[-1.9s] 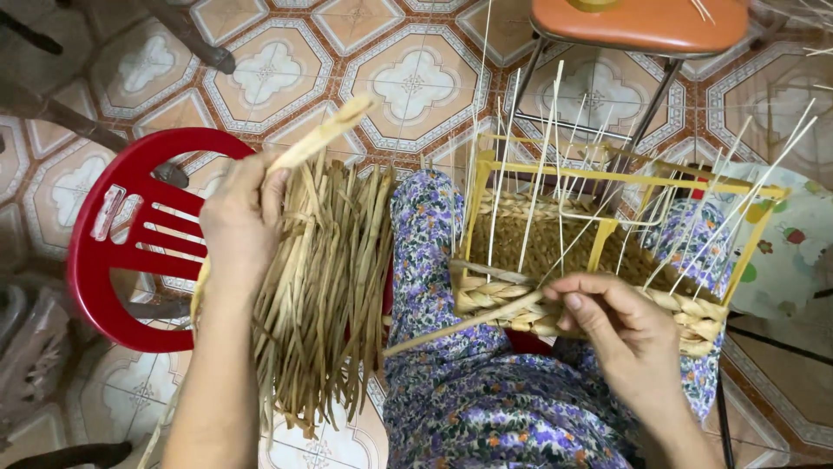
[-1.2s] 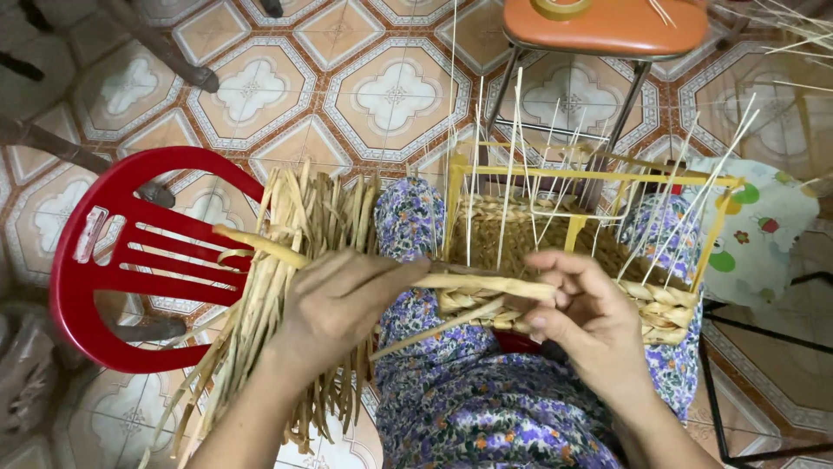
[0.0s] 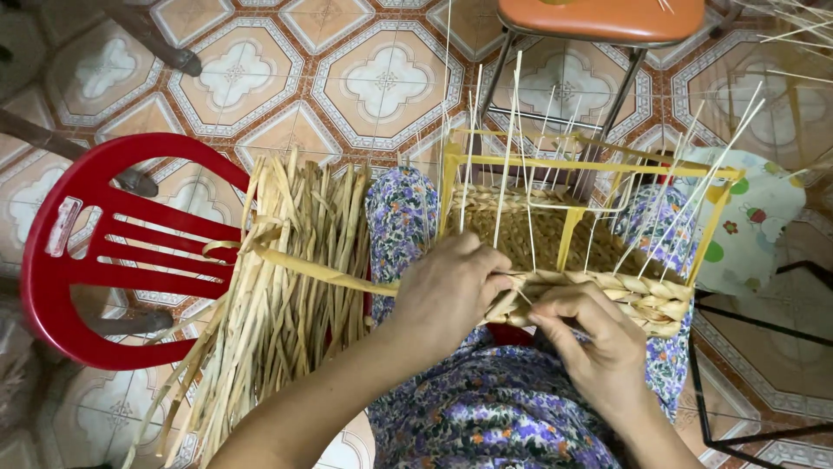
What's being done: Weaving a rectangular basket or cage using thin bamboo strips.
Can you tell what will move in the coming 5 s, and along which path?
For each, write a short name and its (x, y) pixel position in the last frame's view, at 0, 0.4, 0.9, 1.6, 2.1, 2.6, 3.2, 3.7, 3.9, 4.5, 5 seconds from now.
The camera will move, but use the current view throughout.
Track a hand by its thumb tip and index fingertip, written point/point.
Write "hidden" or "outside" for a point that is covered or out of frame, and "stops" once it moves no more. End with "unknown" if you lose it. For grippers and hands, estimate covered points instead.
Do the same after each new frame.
flat dried straw strand: (351, 283) (354, 293) (309, 293) (335, 311) (329, 292) (307, 170) (326, 242) (308, 302) (314, 293) (396, 314) (405, 318)
left hand: (510, 285)/(498, 273) (523, 349)/(506, 266) (469, 272)/(461, 256) (492, 292)/(496, 267) (435, 292)/(454, 271) (451, 274)/(444, 255) (470, 296)/(476, 260) (454, 313)/(441, 243) (428, 301)/(444, 276) (430, 240)/(446, 222) (408, 248)/(405, 245)
right hand: (535, 315)/(541, 311) (518, 258)/(524, 257) (487, 281)/(487, 269) (497, 275)/(490, 269) (527, 257)/(519, 254) (479, 263)/(489, 246) (465, 275)/(456, 266) (469, 260)/(471, 255) (499, 256)/(493, 253) (456, 252)/(463, 242) (451, 267)/(443, 252)

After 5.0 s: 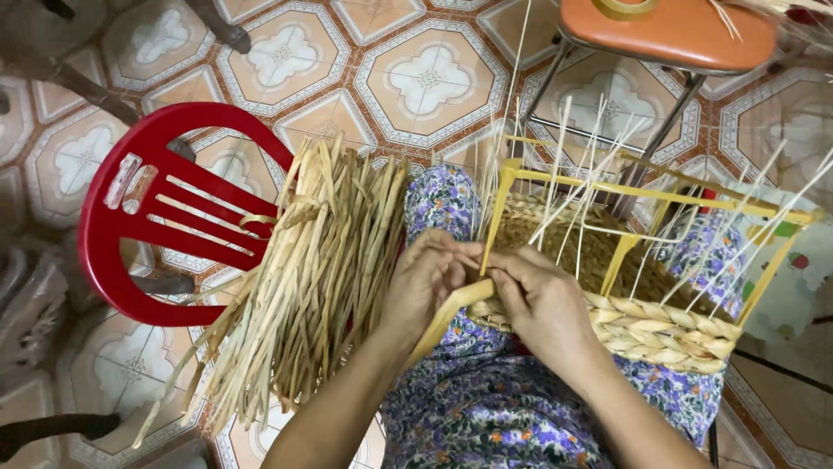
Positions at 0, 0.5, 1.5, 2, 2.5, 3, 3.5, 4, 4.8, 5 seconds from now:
rectangular woven basket with yellow frame: (620, 263) (612, 260) (625, 264) (629, 271) (634, 268) (633, 269) (631, 268) (630, 266) (668, 266) (688, 236)
flat dried straw strand: (442, 317) (434, 316) (443, 310) (444, 316) (454, 309) (451, 314) (452, 317) (462, 284) (518, 264) (565, 245)
long dried straw strand: hidden hidden (216, 190) (324, 172) (352, 286) (347, 295) (344, 265) (345, 278) (423, 299) (564, 361)
left hand: (450, 249)/(448, 245) (381, 221)/(379, 218) (169, 140)/(175, 134) (315, 175)/(337, 136) (468, 271)/(478, 249) (483, 261)/(482, 251) (486, 270)/(484, 266) (480, 301)/(479, 268) (505, 266)/(524, 254) (453, 167)/(461, 158)
right hand: (496, 273)/(489, 257) (499, 280)/(500, 236) (509, 285)/(511, 236) (512, 277)/(513, 237) (512, 275)/(513, 234) (514, 272)/(516, 229) (517, 277)/(516, 228) (514, 282)/(512, 231) (552, 274)/(559, 234) (743, 266)/(758, 222)

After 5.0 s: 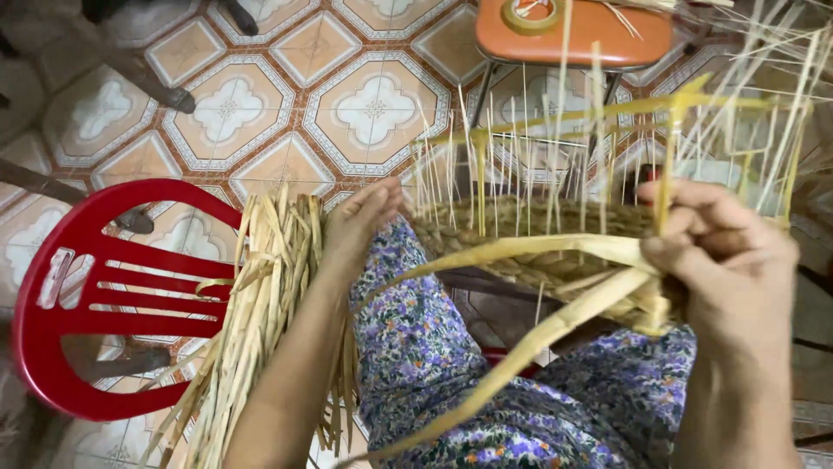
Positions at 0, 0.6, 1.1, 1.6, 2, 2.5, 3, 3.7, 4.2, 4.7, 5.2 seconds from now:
rectangular woven basket with yellow frame: (599, 221) (541, 220) (539, 216) (532, 222) (542, 215) (532, 219) (542, 216) (536, 222) (540, 218) (551, 214) (539, 220)
flat dried straw strand: (495, 250) (554, 241) (555, 234) (628, 140) (583, 140) (524, 223) (507, 216) (504, 243) (490, 247) (539, 170) (647, 162)
long dried straw strand: (514, 362) (593, 380) (592, 360) (581, 379) (593, 352) (656, 296) (644, 259) (608, 188) (530, 146) (539, 110) (525, 160)
left hand: (384, 194)/(393, 183) (429, 212)/(404, 183) (420, 218)/(400, 182) (646, 285)/(653, 274) (715, 268)/(720, 254) (652, 294)/(636, 266) (629, 252)/(631, 244) (655, 233)/(645, 242) (608, 288)/(633, 249) (642, 244)/(627, 225) (653, 258)/(648, 254)
right hand: (650, 241)/(653, 198) (684, 261)/(688, 232) (677, 263)/(680, 237) (684, 280)/(680, 271) (673, 278)/(668, 265) (668, 263)/(668, 258) (644, 270)/(649, 255) (674, 261)/(667, 255) (654, 271)/(641, 264) (635, 263)/(634, 255) (638, 264)/(632, 260)

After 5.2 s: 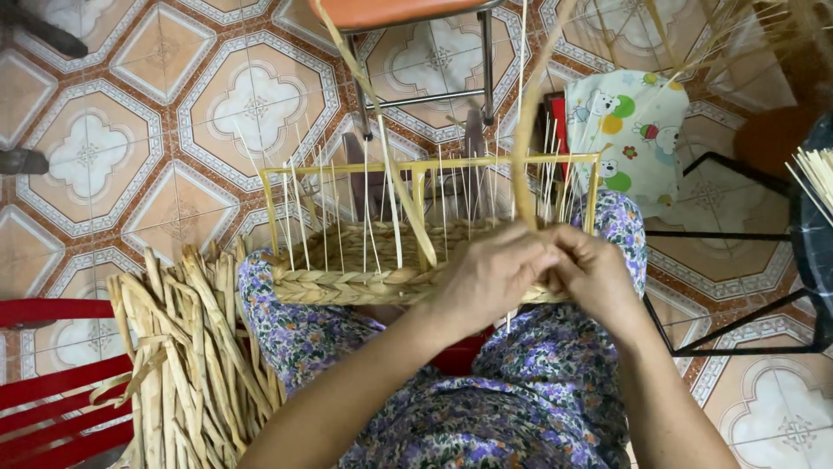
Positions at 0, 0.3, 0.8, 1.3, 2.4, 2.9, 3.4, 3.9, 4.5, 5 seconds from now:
flat dried straw strand: (523, 137) (420, 198) (391, 207) (349, 207) (327, 200) (326, 202) (316, 197) (315, 206) (432, 300) (394, 160)
long dried straw strand: (391, 169) (394, 179) (443, 313) (412, 143) (314, 339) (305, 274) (478, 172) (355, 243) (397, 266) (332, 226)
left hand: (549, 256)/(545, 249) (476, 284)/(502, 240) (368, 338)/(366, 320) (500, 313)/(484, 282) (466, 265)/(451, 250) (445, 276)/(462, 260) (486, 243)/(490, 243) (460, 290)/(478, 249) (402, 318)/(390, 297) (460, 252)/(452, 259)
right hand: (543, 251)/(537, 247) (536, 256)/(531, 250) (558, 243)/(554, 226) (523, 265)/(519, 251) (515, 256)/(514, 253) (517, 251)/(513, 238) (511, 250)/(510, 242) (505, 260)/(493, 254) (479, 282)/(469, 253) (480, 256)/(482, 252)

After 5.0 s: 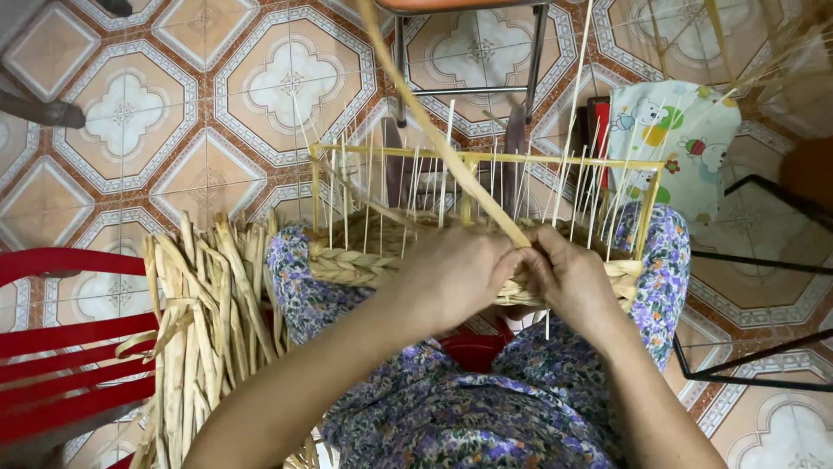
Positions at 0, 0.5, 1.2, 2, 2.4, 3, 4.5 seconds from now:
flat dried straw strand: (442, 150) (504, 144) (492, 164) (465, 279) (354, 272) (318, 257) (481, 130)
long dried straw strand: (380, 210) (383, 228) (325, 316) (446, 308) (500, 271) (471, 257) (463, 262)
left hand: (509, 250)/(496, 255) (523, 234)/(519, 244) (507, 264)/(496, 274) (413, 297)/(414, 284) (449, 302)/(465, 249) (452, 259)/(458, 237) (458, 258)/(466, 250)
right hand: (520, 256)/(521, 253) (532, 242)/(531, 246) (531, 241)/(527, 237) (518, 250)/(518, 246) (540, 239)/(542, 227) (497, 269)/(494, 252) (489, 241)/(498, 225)

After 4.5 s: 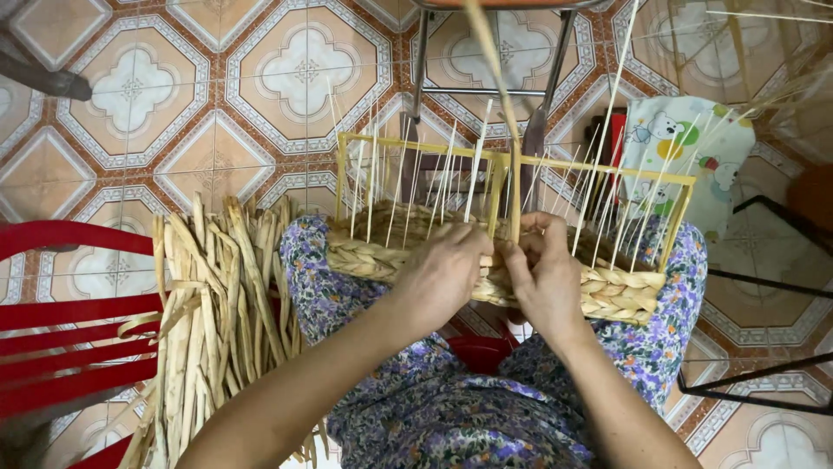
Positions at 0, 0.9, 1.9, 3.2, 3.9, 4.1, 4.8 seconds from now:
rectangular woven basket with yellow frame: (501, 232) (503, 230) (520, 226) (519, 225) (515, 222) (512, 224) (520, 223)
flat dried straw strand: (510, 130) (425, 275) (459, 299) (509, 206) (435, 271) (305, 251) (372, 247)
long dried straw strand: (484, 261) (406, 254) (377, 294) (353, 335) (311, 326) (419, 276) (466, 285)
left hand: (480, 256)/(488, 249) (344, 239)/(356, 225) (363, 371)/(373, 372) (499, 285)/(498, 280) (407, 286)/(445, 263) (417, 280)/(422, 261) (476, 298)/(475, 269)
right hand: (509, 242)/(519, 226) (675, 255)/(678, 240) (689, 240)/(681, 221) (504, 256)/(501, 249) (490, 257)/(487, 246) (460, 269)/(464, 255) (478, 265)/(474, 269)

